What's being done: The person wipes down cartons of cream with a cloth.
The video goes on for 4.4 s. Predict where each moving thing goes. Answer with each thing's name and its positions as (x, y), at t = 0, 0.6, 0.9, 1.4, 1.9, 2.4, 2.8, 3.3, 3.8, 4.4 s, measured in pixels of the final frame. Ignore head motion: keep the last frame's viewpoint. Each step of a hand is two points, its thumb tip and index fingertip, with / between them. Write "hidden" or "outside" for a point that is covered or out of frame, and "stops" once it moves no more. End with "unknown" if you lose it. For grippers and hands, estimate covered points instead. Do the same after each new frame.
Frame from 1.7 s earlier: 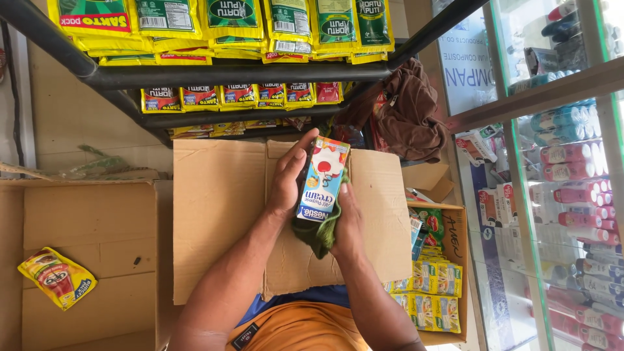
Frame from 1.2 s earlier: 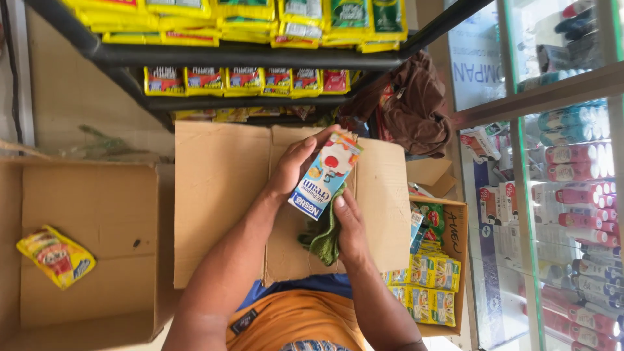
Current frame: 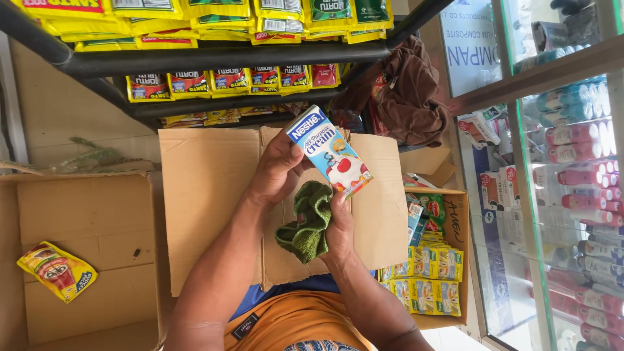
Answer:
Nestlé cream carton: (329, 152) (319, 154) (306, 149) (316, 161) (310, 158) (311, 157) (328, 142) (321, 145) (313, 168) (307, 168)
green cloth: (306, 223) (297, 236) (340, 222) (333, 189) (327, 196) (346, 154) (347, 180) (341, 192) (347, 133) (342, 145)
left hand: (298, 149)/(313, 120) (293, 139)/(308, 122) (284, 129)/(294, 106) (296, 136)/(307, 113) (289, 135)/(295, 111) (291, 127)/(306, 117) (309, 111)/(326, 102) (310, 121)/(322, 105) (297, 136)/(327, 138) (284, 132)/(321, 136)
right hand: (345, 195)/(326, 180) (323, 212)/(315, 187) (379, 197)/(360, 183) (339, 162)/(341, 152) (333, 168)/(335, 165) (334, 134)/(343, 129) (349, 148)/(350, 145) (332, 176)/(339, 167) (339, 131)/(348, 120) (334, 128)/(339, 122)

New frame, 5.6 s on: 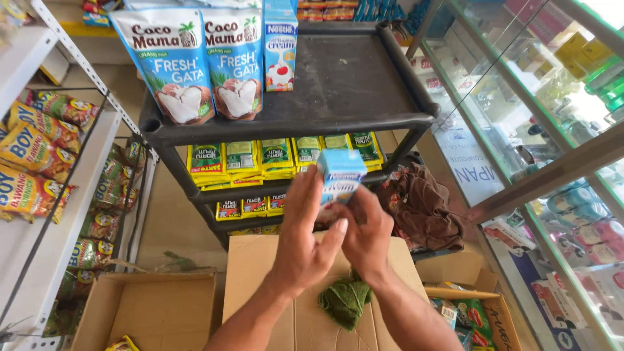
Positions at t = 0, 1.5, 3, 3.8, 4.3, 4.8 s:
Nestlé cream carton: (337, 183) (299, 77) hidden hidden hidden hidden
Nestlé cream carton: (447, 314) (447, 314) (447, 314) (449, 307) (466, 321) (379, 288)
green cloth: (345, 300) (345, 300) (409, 318) (388, 304) stops
left hand: (341, 222)/(316, 170) (302, 114)/(290, 83) (295, 247)/(297, 238) (317, 271)/(320, 263) (304, 281)/(306, 273) (359, 262)/(378, 248)
right hand: (337, 205)/(345, 186) (308, 115)/(307, 95) (390, 334)/(399, 305) (436, 310)/(459, 296) (468, 318)/(491, 302) (382, 286)/(393, 255)

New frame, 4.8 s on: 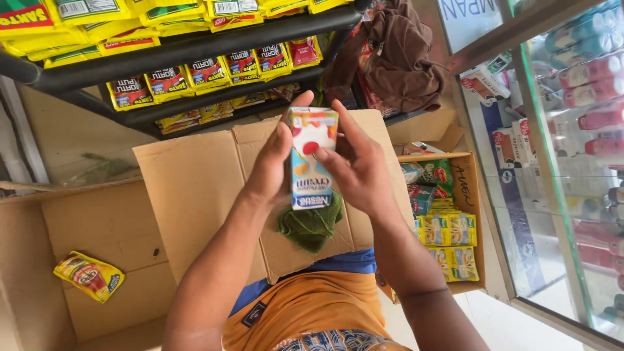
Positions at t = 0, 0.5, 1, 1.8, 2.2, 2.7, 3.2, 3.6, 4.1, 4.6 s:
Nestlé cream carton: (313, 158) (254, 136) (270, 158) (280, 161) (284, 173) (286, 175) (286, 171) (284, 161) (295, 175) (324, 213)
green cloth: (311, 222) (279, 221) (247, 138) (219, 153) (238, 149) (222, 154) (243, 150) (264, 121) (393, 151) (403, 166)
left hand: (278, 126)/(311, 97) (214, 110)/(242, 89) (239, 118)/(263, 98) (242, 119)/(283, 109) (253, 122)/(284, 115) (256, 126)/(286, 120) (252, 124)/(278, 113) (252, 128)/(287, 120) (313, 174)/(310, 131) (337, 209)/(348, 188)
right hand: (318, 153)/(333, 104) (318, 227)/(307, 201) (319, 122)/(313, 100) (327, 126)/(315, 93) (286, 175)/(307, 126) (278, 181)/(295, 130) (355, 112)/(336, 107) (410, 64)/(383, 53) (520, 95)/(497, 99) (486, 111)/(466, 112)

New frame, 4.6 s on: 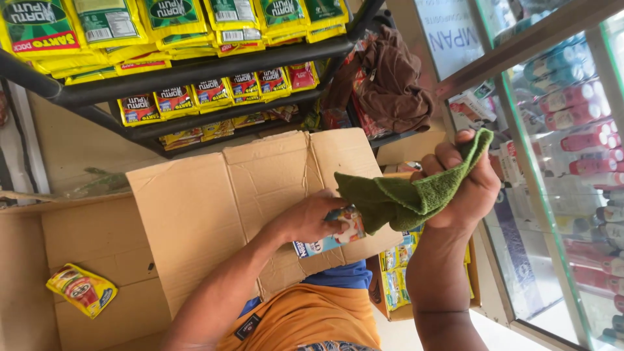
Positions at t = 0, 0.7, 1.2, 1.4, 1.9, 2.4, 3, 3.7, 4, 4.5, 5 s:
Nestlé cream carton: (330, 232) (338, 251) (276, 227) (284, 226) (279, 242) stops
green cloth: (411, 190) (389, 188) (379, 192) (358, 195) (328, 186) (271, 182) (203, 167) (285, 235) (272, 229) (268, 188) (284, 218)
left hand: (343, 229)/(355, 209) (358, 249)/(369, 228) (283, 221)/(286, 197) (291, 220)/(289, 196) (303, 195)/(295, 170) (284, 132)/(271, 114) (58, 145)/(55, 135) (309, 208)/(312, 194) (298, 191)/(304, 180) (248, 168)/(251, 158) (257, 164)/(258, 153)
right hand: (488, 146)/(470, 146) (446, 140)/(426, 140) (432, 140)/(414, 143) (408, 142)/(384, 139) (379, 138)/(353, 136) (293, 202)/(284, 169) (350, 143)/(344, 135) (323, 183)/(323, 184) (328, 194)/(305, 191) (337, 195)/(330, 187) (336, 252)/(349, 262)

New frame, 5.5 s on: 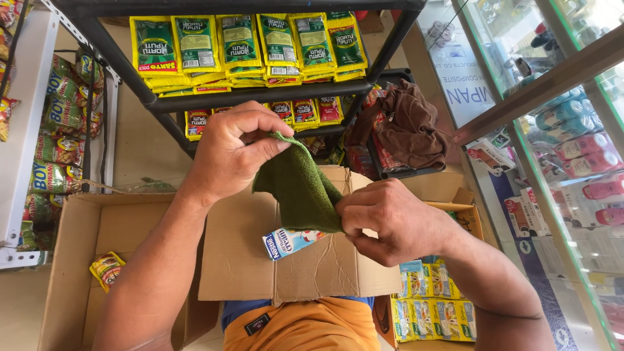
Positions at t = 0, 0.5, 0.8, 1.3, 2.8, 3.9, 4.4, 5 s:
green cloth: (299, 187) (306, 179) (315, 164) (312, 144) (305, 245) (295, 223) stops
left hand: (286, 142)/(286, 135) (281, 139)/(281, 131) (274, 130)/(270, 120) (276, 133)/(275, 108) (298, 315)/(295, 299) (256, 205)/(244, 192) (265, 232)/(251, 222) (270, 237)/(255, 221)
right hand: (354, 238)/(362, 232) (369, 205)/(366, 198) (380, 158)/(375, 131) (382, 120)/(382, 110) (367, 281)/(361, 281) (331, 196)/(334, 183) (324, 217)/(332, 208) (322, 213)/(333, 200)

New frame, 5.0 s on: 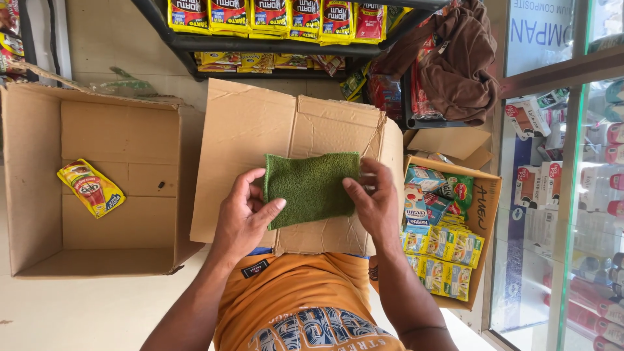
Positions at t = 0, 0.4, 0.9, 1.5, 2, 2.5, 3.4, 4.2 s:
green cloth: (312, 188) (327, 191) (334, 166) (348, 127) (324, 206) (324, 201) (334, 199) (329, 199)
left hand: (280, 198)/(264, 172) (305, 201)/(306, 164) (323, 195)/(339, 129) (300, 132)/(310, 111) (298, 244)/(309, 233) (297, 218)/(298, 206) (298, 213)/(276, 176) (277, 143)/(296, 131)
right hand: (346, 180)/(361, 166) (336, 207)/(331, 117) (357, 167)/(343, 144) (383, 138)/(371, 120) (368, 233)/(350, 220) (350, 188)/(348, 173) (353, 190)/(358, 179) (333, 242)/(335, 221)

